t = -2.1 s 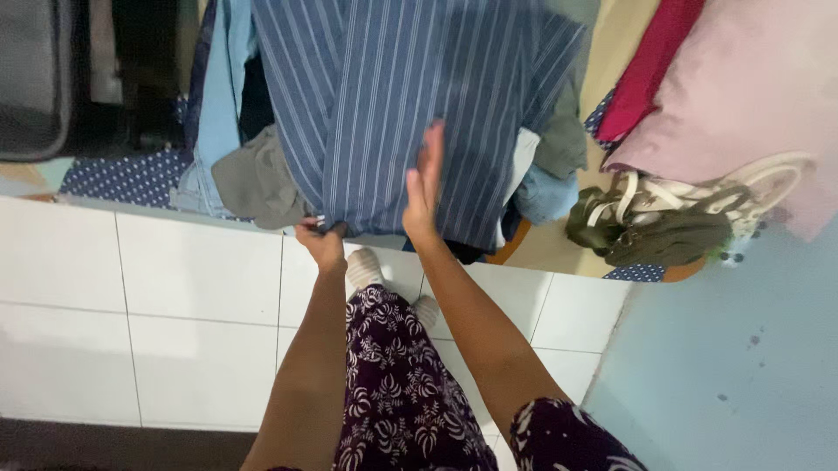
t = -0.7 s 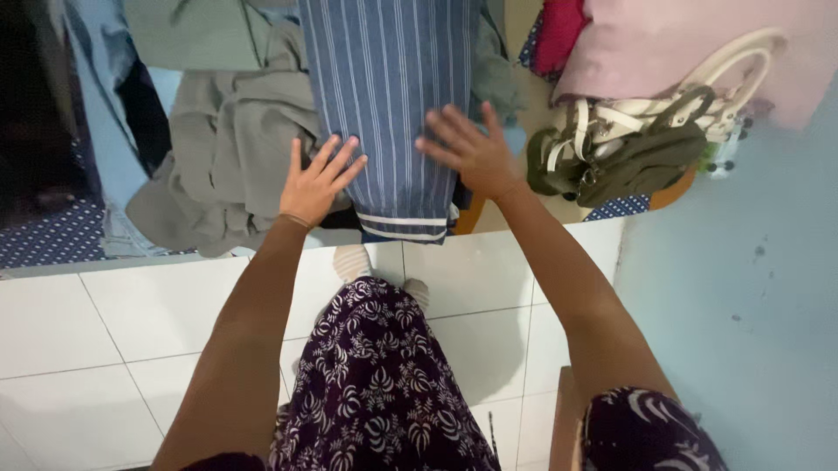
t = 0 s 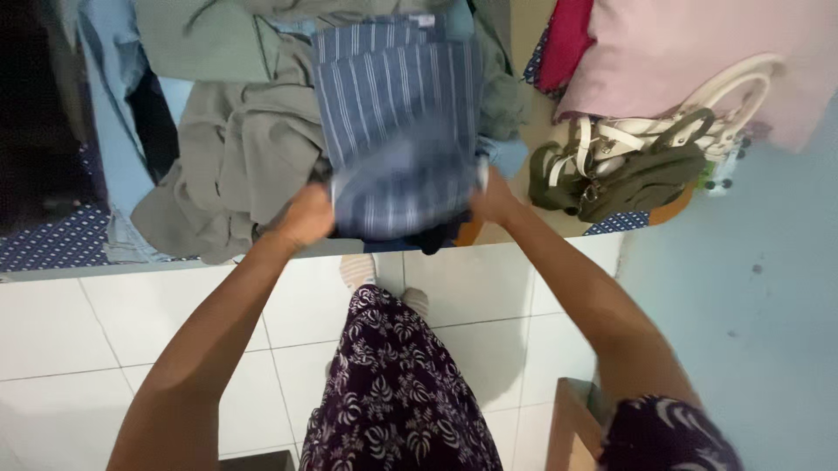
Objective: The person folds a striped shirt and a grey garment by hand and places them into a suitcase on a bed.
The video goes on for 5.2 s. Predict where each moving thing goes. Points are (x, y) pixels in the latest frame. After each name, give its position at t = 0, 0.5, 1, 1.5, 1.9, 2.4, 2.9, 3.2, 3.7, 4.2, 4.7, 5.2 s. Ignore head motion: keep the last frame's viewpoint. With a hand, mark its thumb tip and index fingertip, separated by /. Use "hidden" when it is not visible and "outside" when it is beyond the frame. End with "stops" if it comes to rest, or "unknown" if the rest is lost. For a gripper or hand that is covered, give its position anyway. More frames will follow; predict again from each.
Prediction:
blue striped shirt: (399, 137) (391, 105) (408, 150) (320, 317) outside outside outside outside outside outside outside outside
left hand: (358, 215)/(357, 179) (344, 131)/(321, 129) (359, 145)/(363, 153) (231, 385)/(169, 293) outside outside outside outside outside outside outside outside
right hand: (444, 193)/(438, 161) (432, 109)/(472, 85) (457, 136)/(458, 156) (394, 301)/(395, 249) outside outside outside outside (28, 152)/(57, 156) outside outside outside

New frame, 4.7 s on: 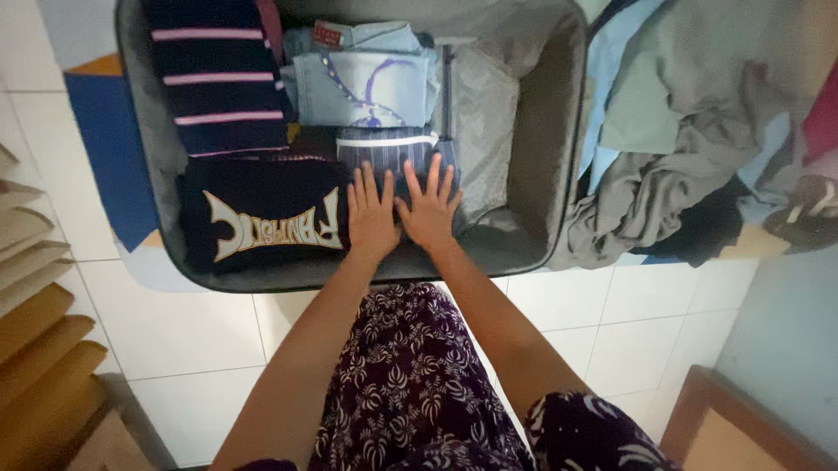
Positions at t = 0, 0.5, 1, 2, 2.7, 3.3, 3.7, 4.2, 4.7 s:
blue striped shirt: (397, 167) (401, 186) stops
grey garment: (674, 137) (674, 137) (674, 137) (674, 137) (674, 137) (700, 115) (669, 135) (654, 159) (715, 174)
wire hanger: hidden hidden hidden hidden outside outside (814, 22) (794, 89) outside
left hand: (399, 218)/(388, 172) (436, 326)/(435, 271) outside outside outside (758, 164)/(746, 140) (726, 123)/(719, 110) (684, 182)/(668, 169) (763, 200)/(750, 195)
right hand: (396, 201)/(407, 163) (461, 306)/(481, 259) outside outside outside (763, 143)/(768, 116) (742, 98)/(736, 84) (761, 152)/(759, 136) (833, 135)/(825, 122)

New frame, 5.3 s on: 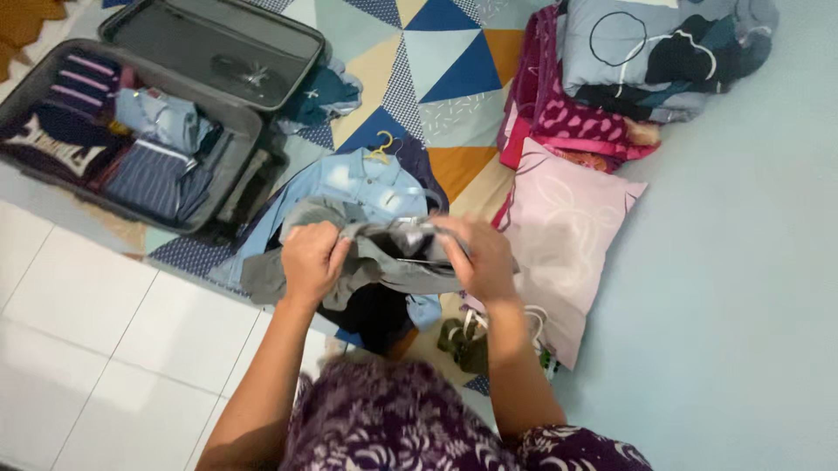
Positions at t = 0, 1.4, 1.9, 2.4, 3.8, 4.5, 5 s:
grey garment: (380, 255) (178, 366) (108, 368) (138, 278) (123, 270) (144, 351) (160, 337)
wire hanger: (416, 242) (91, 341) outside outside outside outside (6, 365)
left hand: (349, 242)/(334, 243) (101, 426)/(72, 381) outside outside outside outside outside
right hand: (439, 242)/(439, 225) (136, 435)/(119, 427) outside (41, 322)/(51, 335) (128, 308)/(140, 315) outside outside

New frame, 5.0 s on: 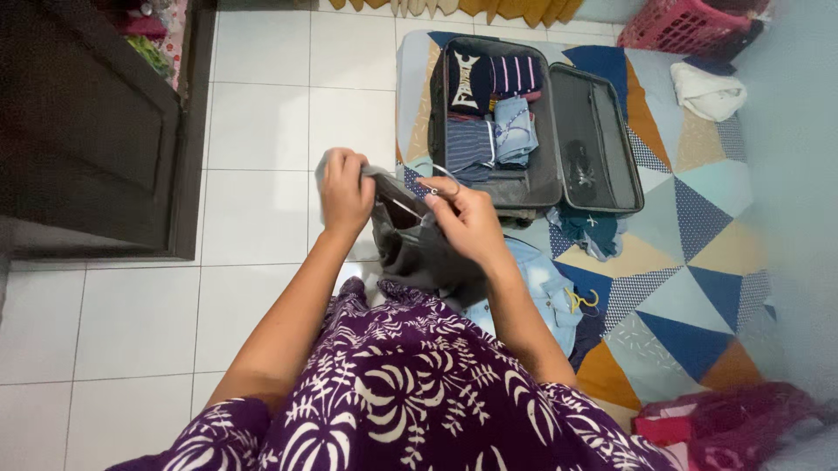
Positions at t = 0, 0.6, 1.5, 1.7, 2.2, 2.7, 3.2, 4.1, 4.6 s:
grey garment: (412, 242) (400, 218) (358, 218) (304, 209) (136, 79) outside outside outside outside
wire hanger: (422, 196) (426, 191) (305, 135) (275, 92) (152, 20) outside outside outside outside
left hand: (365, 174)/(364, 165) (336, 129)/(342, 120) (248, 149)/(289, 160) (222, 115)/(253, 154) outside outside outside outside outside
right hand: (428, 195)/(417, 179) (459, 221)/(444, 195) (381, 170)/(364, 160) (342, 114)/(323, 109) outside outside outside outside outside

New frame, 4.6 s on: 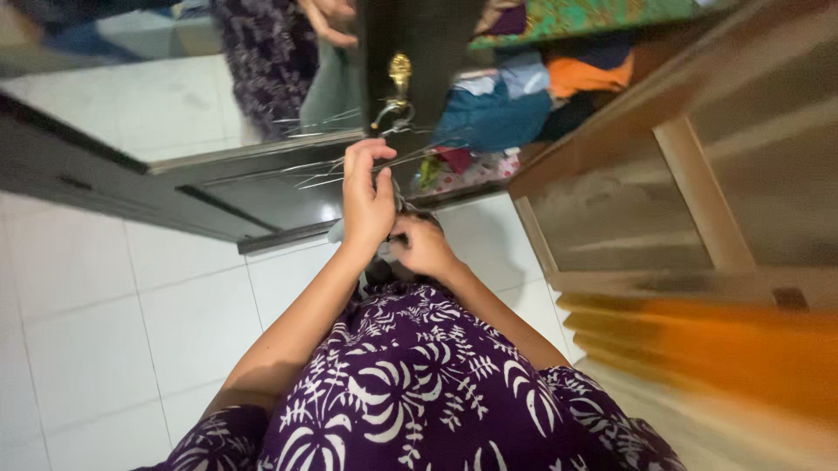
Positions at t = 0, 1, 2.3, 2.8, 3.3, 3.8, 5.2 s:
grey garment: (386, 255) (352, 448) outside outside outside outside outside
left hand: (386, 175)/(391, 158) (319, 466)/(361, 445) outside outside outside outside outside
right hand: (395, 241)/(392, 229) outside/(381, 456) outside outside outside outside outside

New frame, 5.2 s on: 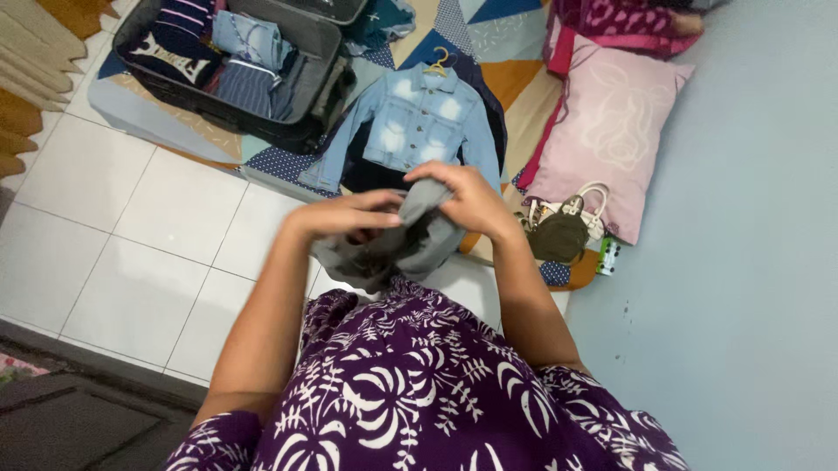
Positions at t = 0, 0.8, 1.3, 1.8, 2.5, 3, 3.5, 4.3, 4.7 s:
grey garment: (393, 242) (387, 227) (408, 213) (413, 228) (395, 229) (388, 196) (418, 186) (366, 192) (353, 181)
left hand: (393, 222)/(394, 221) (370, 211)/(384, 180) (337, 168)/(327, 150) (378, 225)/(379, 215) (405, 198)/(402, 174) (318, 168)/(305, 148) (364, 163)/(390, 157) (307, 145)/(361, 132) (280, 134)/(326, 122)
right hand: (448, 199)/(417, 174) (424, 179)/(417, 167) (480, 175)/(470, 163) (463, 178)/(452, 170) (424, 190)/(419, 186) (438, 163)/(432, 162) (467, 135)/(455, 137) (409, 213)/(408, 213) (423, 191)/(418, 197)

